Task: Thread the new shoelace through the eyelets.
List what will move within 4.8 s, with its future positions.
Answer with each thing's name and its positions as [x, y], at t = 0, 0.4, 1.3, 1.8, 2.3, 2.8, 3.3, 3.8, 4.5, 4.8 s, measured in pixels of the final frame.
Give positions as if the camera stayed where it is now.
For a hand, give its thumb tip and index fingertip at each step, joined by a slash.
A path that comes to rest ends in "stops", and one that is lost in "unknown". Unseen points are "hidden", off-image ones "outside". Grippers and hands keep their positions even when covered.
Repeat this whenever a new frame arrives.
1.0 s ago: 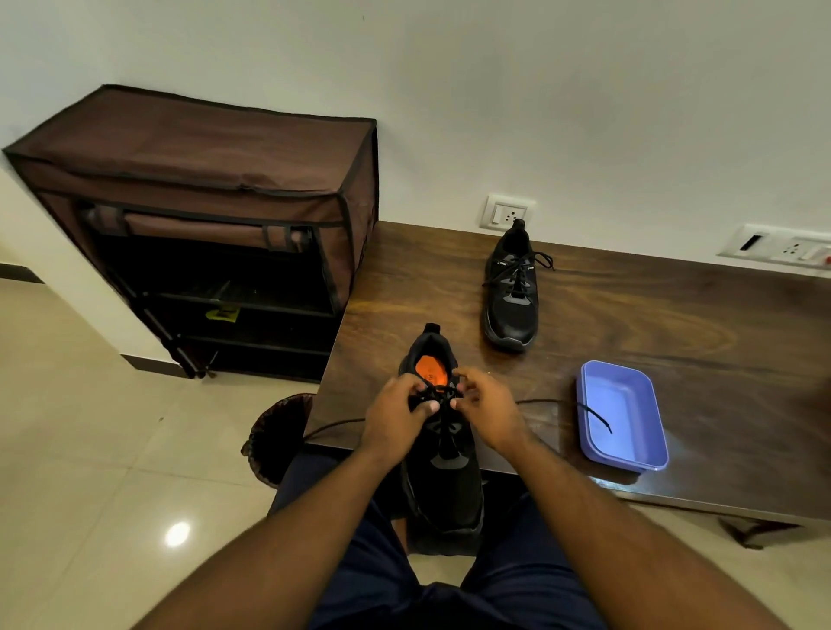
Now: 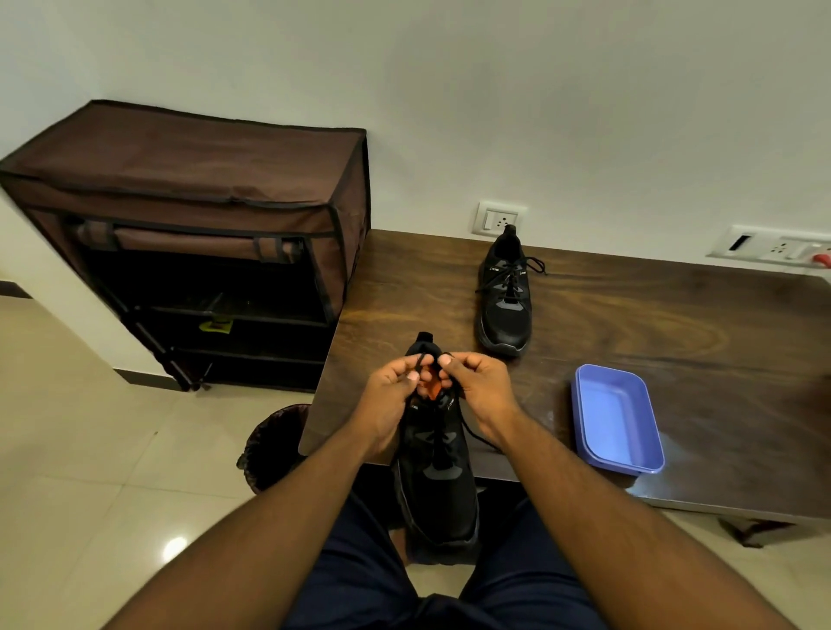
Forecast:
black sneaker with orange insole: [435, 448] [435, 448] [435, 448] [435, 448] [432, 450] [434, 449] [442, 425] [440, 377] [441, 363] [436, 401]
black sneaker with orange insole: [505, 295] [505, 295] [505, 295] [505, 295] [505, 295] [505, 295] [505, 295] [505, 288] [491, 334] [491, 375]
black shoelace: [436, 396] [441, 409] [434, 406] [443, 412] [453, 408] [457, 403] [455, 391] [449, 356] [451, 353] [447, 391]
left hand: [416, 376]/[432, 364] [423, 386]/[423, 365] [428, 378]/[425, 371] [438, 395]/[426, 411] [403, 424]/[391, 441] [402, 432]/[386, 448] [403, 440]/[415, 397] [431, 399]/[420, 341] [459, 388]/[428, 325] [454, 423]/[422, 368]
right hand: [444, 362]/[435, 364] [442, 401]/[439, 362] [432, 393]/[448, 395] [437, 398]/[455, 381] [469, 377]/[492, 378] [491, 365]/[489, 371] [421, 445]/[439, 407] [482, 353]/[488, 334] [500, 408]/[488, 373] [507, 462]/[496, 422]

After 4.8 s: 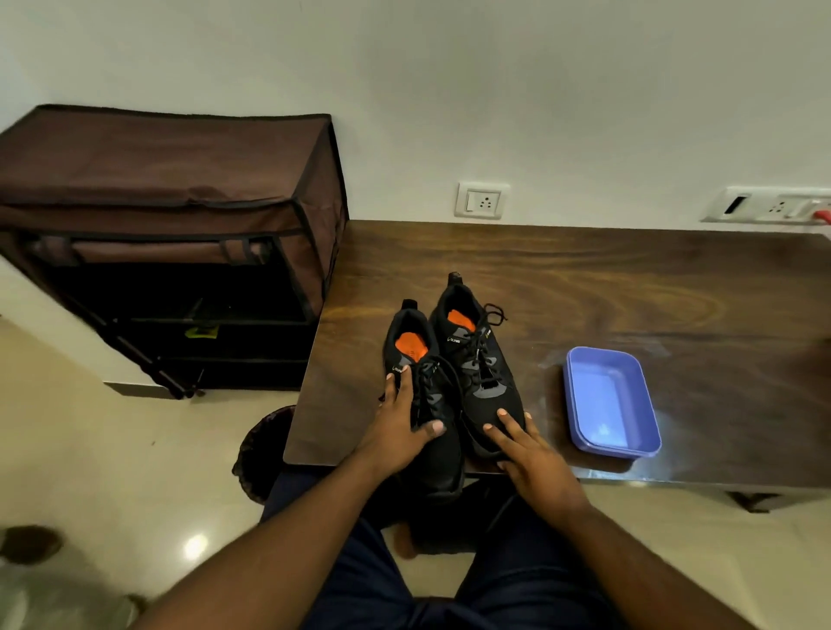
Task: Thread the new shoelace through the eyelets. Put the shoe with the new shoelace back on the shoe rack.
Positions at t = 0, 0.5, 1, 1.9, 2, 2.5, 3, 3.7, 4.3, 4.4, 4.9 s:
black sneaker with orange insole: [423, 397] [418, 409] [446, 371] [443, 341] [443, 341] [443, 341] hidden hidden [450, 347] [449, 349] [455, 357]
black sneaker with orange insole: [478, 366] [482, 363] [410, 318] [367, 340] [367, 340] [367, 340] [367, 340] [367, 340] [377, 360] [378, 364] [387, 376]
black shoelace: [434, 386] [431, 386] [453, 354] [444, 330] [444, 330] [444, 330] hidden hidden [452, 330] [452, 334] [456, 344]
blue plastic container: [612, 403] [612, 403] [612, 403] [608, 399] [606, 402] [597, 351] [565, 250] [576, 240] [570, 245] stops
left hand: [439, 422]/[404, 366] [421, 346]/[462, 305] [396, 349]/[388, 340] [517, 376]/[512, 345] [533, 389]/[540, 342] [545, 343]/[545, 313] [534, 287]/[531, 239] [535, 287]/[530, 249] [422, 382]/[410, 348] [413, 415]/[404, 370] [399, 408]/[397, 380]
right hand: [497, 457]/[484, 417] [414, 454]/[464, 376] [507, 347]/[513, 314] [551, 414]/[574, 364] [577, 452]/[582, 389] [593, 386]/[570, 361] [561, 276]/[546, 266] [581, 265]/[562, 248] [418, 392]/[430, 370] [420, 416]/[431, 374] [439, 405]/[434, 394]

